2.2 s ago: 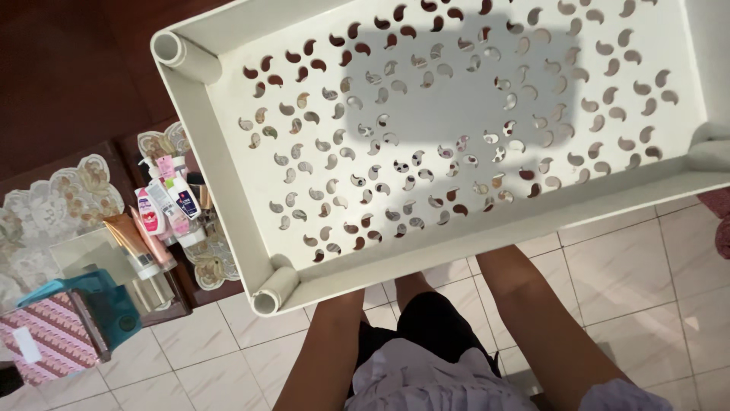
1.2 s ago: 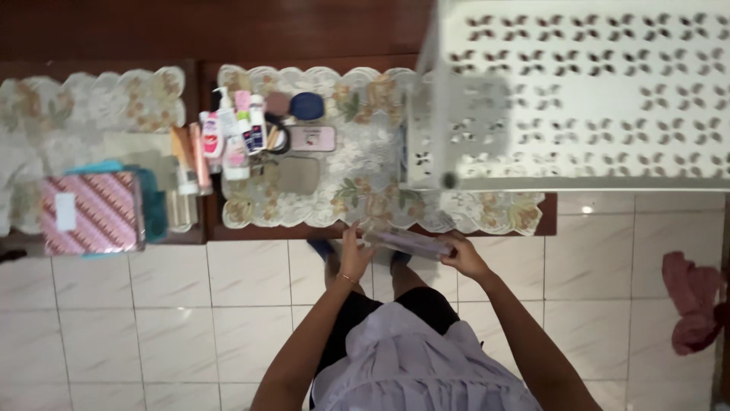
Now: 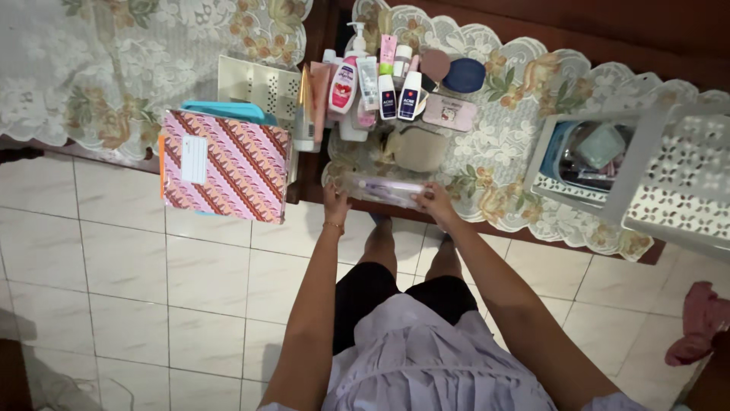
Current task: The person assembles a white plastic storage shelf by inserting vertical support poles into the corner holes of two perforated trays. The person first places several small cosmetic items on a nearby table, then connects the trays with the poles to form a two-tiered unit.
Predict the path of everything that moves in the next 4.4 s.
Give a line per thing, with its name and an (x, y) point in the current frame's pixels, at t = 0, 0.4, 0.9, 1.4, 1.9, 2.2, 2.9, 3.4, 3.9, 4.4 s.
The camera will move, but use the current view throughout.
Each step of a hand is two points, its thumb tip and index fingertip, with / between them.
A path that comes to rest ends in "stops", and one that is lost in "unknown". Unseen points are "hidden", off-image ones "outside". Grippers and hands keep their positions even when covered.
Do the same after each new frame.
clear case with lilac item: (384, 190) (380, 186) (374, 186) (365, 179) stops
left hand: (347, 188)/(339, 177) (351, 184)/(340, 170) (347, 186)/(334, 172) (401, 201)/(383, 192) (499, 230)/(495, 217) (548, 229)/(540, 225) (526, 184)/(519, 175) (524, 183)/(514, 173) (543, 194)/(530, 181) (558, 210)/(544, 200)
right hand: (413, 195)/(420, 182) (403, 188)/(415, 176) (401, 191)/(404, 182) (447, 208)/(442, 202) (532, 231)/(522, 223) (581, 232)/(572, 225) (589, 182)/(592, 179) (584, 179)/(590, 176) (579, 204)/(586, 201) (575, 280)/(588, 262)

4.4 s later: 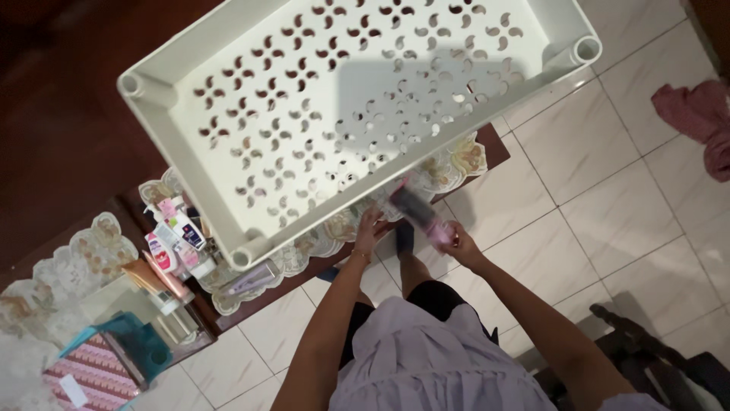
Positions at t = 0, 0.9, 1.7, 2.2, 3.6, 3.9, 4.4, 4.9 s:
pink and black packaged hairbrush: (420, 215) (322, 261) (239, 286) (233, 280) (217, 283) stops
left hand: (373, 207)/(373, 200) (291, 287)/(285, 278) (224, 334)/(220, 325) (225, 330)/(224, 319) (285, 280)/(284, 268) (318, 254)/(315, 242) (352, 221)/(354, 215) (351, 211)/(351, 206)
right hand: (437, 245)/(442, 219) (356, 272)/(342, 242) (261, 293)/(249, 271) (246, 289)/(233, 267) (337, 246)/(333, 224) (380, 220)/(379, 198) (398, 189)/(400, 178) (392, 170)/(393, 163)

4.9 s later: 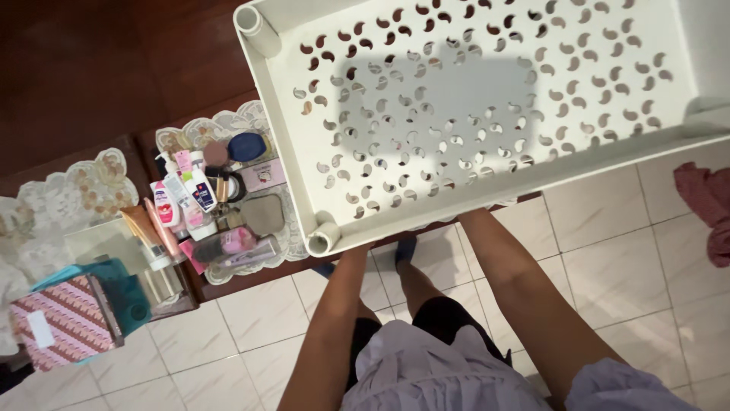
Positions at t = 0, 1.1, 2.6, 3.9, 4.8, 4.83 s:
blue basket of cosmetics: hidden hidden (377, 260) outside (39, 393) (39, 392)
left hand: (376, 200)/(376, 194) (380, 207)/(379, 201) (359, 266)/(344, 252) (145, 393)/(131, 392) (151, 364)/(151, 367) (151, 364)/(151, 367)
right hand: (429, 165)/(431, 157) (435, 152)/(434, 148) (435, 246)/(430, 227) (168, 283)/(168, 273) (129, 282)/(130, 277) (129, 282)/(132, 276)

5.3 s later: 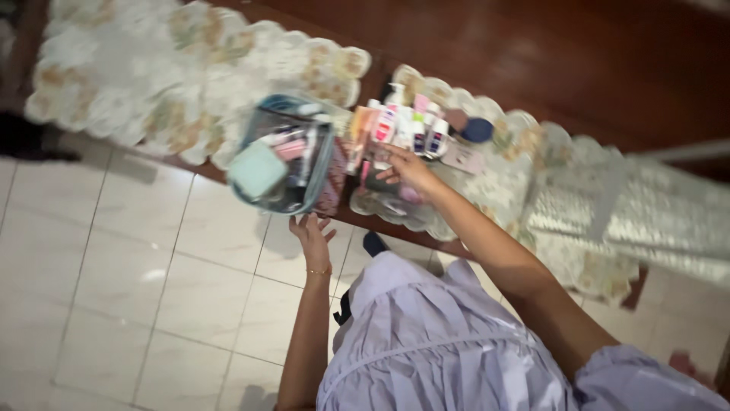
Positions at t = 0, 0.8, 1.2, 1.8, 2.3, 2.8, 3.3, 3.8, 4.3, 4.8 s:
white plastic tiered shelf: (644, 217) (644, 217) (644, 217) (644, 217) (661, 188) (674, 209) (653, 205) (653, 216) (653, 215) (654, 223)
left hand: (316, 216)/(297, 214) (500, 220)/(496, 203) (593, 244)/(596, 228) (651, 235)/(646, 218) (661, 226)/(661, 226) (651, 249)/(656, 244) (640, 252)/(636, 241) (637, 256)/(633, 259) (629, 258)/(622, 264) (640, 229)/(642, 218)
right hand: (391, 158)/(382, 146) (585, 238)/(574, 222) (653, 279)/(641, 261) (725, 291)/(714, 272) outside (724, 251)/outside (706, 232)/(724, 251) (725, 255)/outside (720, 259)/(727, 280) (694, 296)/(729, 277)

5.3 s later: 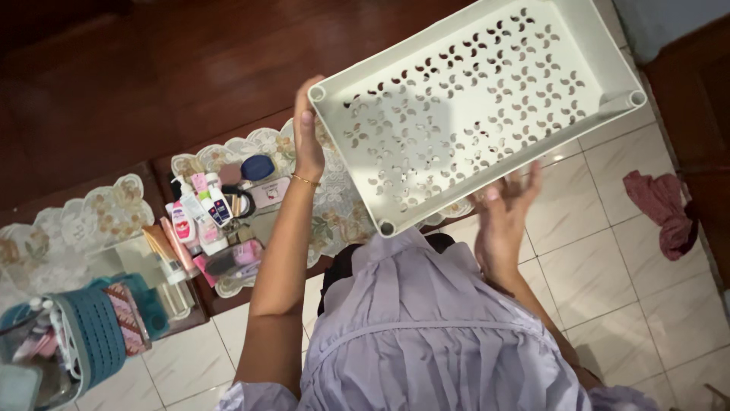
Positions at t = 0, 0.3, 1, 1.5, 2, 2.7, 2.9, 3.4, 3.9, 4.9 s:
white plastic tiered shelf: (468, 112) (473, 116) (449, 119) (414, 98) (408, 97) (412, 100) (415, 97) (424, 97) (418, 101) (430, 94)
left hand: (305, 112)/(316, 83) (312, 106)/(333, 86) (296, 166)/(305, 145) (314, 213)/(307, 181) (352, 229)/(331, 193) (363, 233)/(342, 208) (364, 228)/(345, 205) (371, 225)/(372, 206) (371, 224)/(382, 219) (385, 212)/(378, 223)
right hand: (490, 188)/(542, 161) (477, 187)/(538, 160) (485, 183)/(539, 127) (495, 125)/(504, 51) (491, 107)/(475, 50) (485, 122)/(470, 62) (492, 118)/(502, 61) (367, 244)/(374, 215) (340, 235)/(364, 221) (364, 212)/(384, 211)

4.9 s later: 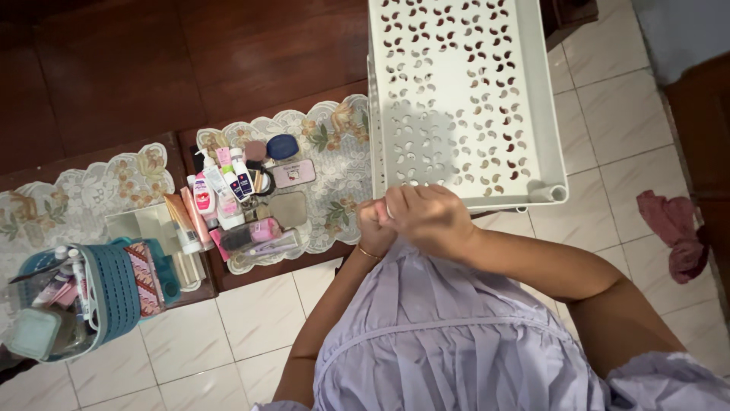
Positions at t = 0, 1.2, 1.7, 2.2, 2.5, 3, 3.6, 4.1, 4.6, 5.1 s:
white plastic tiered shelf: (454, 91) (434, 104) (430, 108) (439, 102) (430, 99) (425, 113) (419, 124) (426, 128) (443, 136) (459, 106)
left hand: (399, 208)/(391, 218) (341, 163)/(363, 146) (366, 188)/(374, 164) (420, 214)/(417, 171) (434, 219)/(436, 174) (455, 221)/(461, 208) (369, 196)/(377, 190) (235, 142)/(268, 131) (294, 139)/(306, 112) (317, 181)/(312, 148)
right hand: (382, 203)/(402, 203) (565, 201)/(569, 157) (544, 208)/(515, 173) (602, 159)/(556, 132) (622, 114)/(583, 97) (610, 54)/(548, 58) (601, 74)/(541, 74) (608, 141)/(586, 107) (570, 229)/(574, 182) (636, 153)/(610, 117)

